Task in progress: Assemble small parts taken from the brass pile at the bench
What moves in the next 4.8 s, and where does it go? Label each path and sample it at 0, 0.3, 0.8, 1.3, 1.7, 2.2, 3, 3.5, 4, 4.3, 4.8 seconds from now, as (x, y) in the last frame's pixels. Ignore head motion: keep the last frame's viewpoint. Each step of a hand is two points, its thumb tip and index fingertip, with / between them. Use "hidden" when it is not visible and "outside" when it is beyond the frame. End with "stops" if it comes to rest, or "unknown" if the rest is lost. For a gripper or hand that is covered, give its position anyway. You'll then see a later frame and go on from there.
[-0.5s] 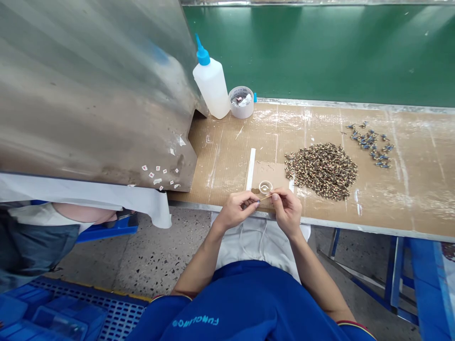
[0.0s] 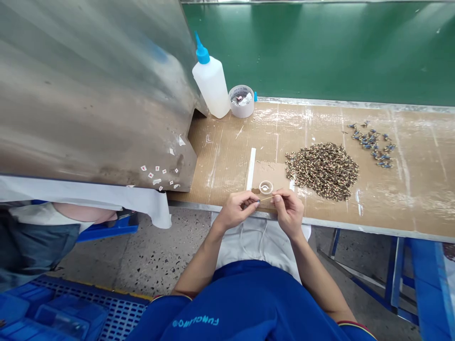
thin wooden toothpick: (267, 198) (268, 198) (269, 197) (272, 193) (272, 199) (268, 187) stops
right hand: (275, 195)/(271, 197) (279, 195)/(274, 196) (278, 194)/(273, 195) (285, 192)/(280, 193) (286, 196)/(279, 196) (276, 188)/(275, 180) (292, 186)/(290, 181) (289, 195)/(286, 184) (292, 196)/(286, 194) (291, 190)/(283, 189) (279, 183)/(274, 185)

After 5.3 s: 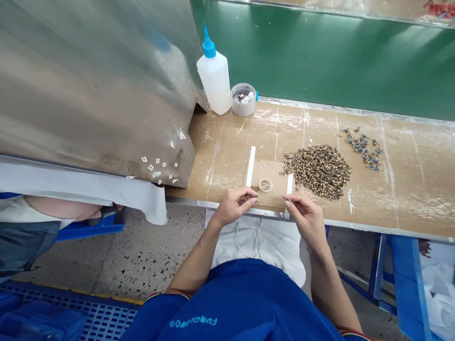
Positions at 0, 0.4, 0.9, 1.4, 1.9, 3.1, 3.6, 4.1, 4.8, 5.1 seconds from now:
small brass part: (285, 198) (272, 202) (265, 200) stops
left hand: (257, 200)/(256, 201) (260, 202)/(258, 206) (261, 203)/(258, 209) stops
right hand: (285, 200)/(280, 198) (271, 204)/(269, 203) (265, 200)/(264, 201) (265, 200)/(264, 202) (266, 200)/(265, 201) (264, 203)/(263, 205) (264, 204)/(263, 209) (264, 202)/(262, 207) stops

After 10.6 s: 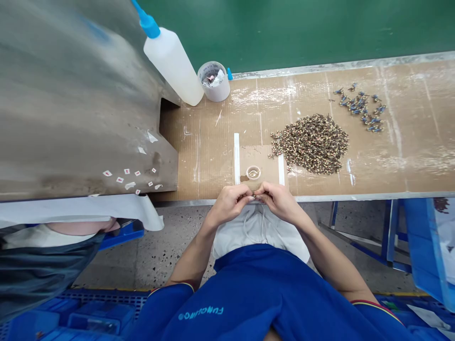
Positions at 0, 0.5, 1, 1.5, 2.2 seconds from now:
small blue-gray part: (254, 197) (253, 198) (253, 194) (253, 193) (252, 187)
small brass part: (255, 196) (254, 197) (255, 193) (255, 193) (253, 187)
left hand: (251, 196)/(248, 203) (251, 197)/(248, 204) (254, 194)/(254, 197) (251, 191)/(252, 200) (252, 190)/(250, 193)
right hand: (257, 194)/(258, 200) (258, 196)/(259, 201) (258, 192)/(257, 195) (257, 191)/(258, 197) (253, 187)/(252, 187)

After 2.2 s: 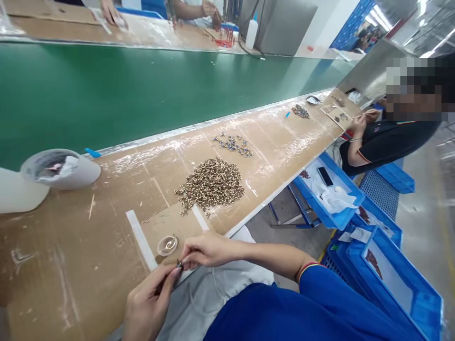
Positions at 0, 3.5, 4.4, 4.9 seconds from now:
small blue-gray part: hidden hidden outside (153, 291)
right hand: (181, 262)/(179, 265) (243, 144)/(243, 147) (254, 180)/(254, 180) (255, 179)/(256, 178)

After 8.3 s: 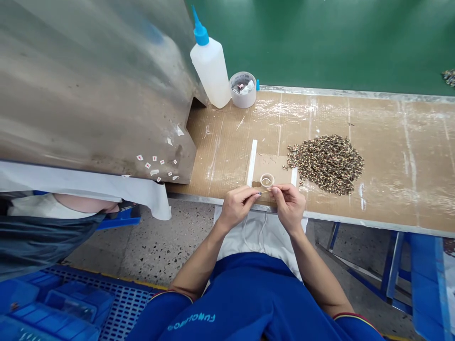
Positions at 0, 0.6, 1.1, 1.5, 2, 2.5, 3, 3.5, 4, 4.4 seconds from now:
thin wooden toothpick: (267, 191) (266, 192) (271, 188) (269, 180) stops
small blue-gray part: (259, 194) (259, 194) (256, 195) (246, 195) (248, 194) (242, 193) (264, 131) stops
small brass part: hidden hidden hidden hidden hidden (295, 180) (303, 138) (276, 124) (273, 124) (271, 127)
left hand: (259, 194)/(262, 198) (259, 195)/(263, 197) (256, 195)/(258, 199) (246, 195)/(249, 197) (247, 194)/(249, 196) (241, 191)/(244, 196) (268, 132)/(262, 140) (267, 132)/(268, 136) stops
right hand: (273, 187)/(270, 188) (272, 189)/(268, 191) (278, 185)/(274, 186) (274, 179)/(271, 178) (307, 186)/(302, 185) (299, 183)/(291, 184) (300, 139)/(298, 141) (276, 120)/(275, 124) (272, 123)/(271, 126) (269, 126)/(269, 131)

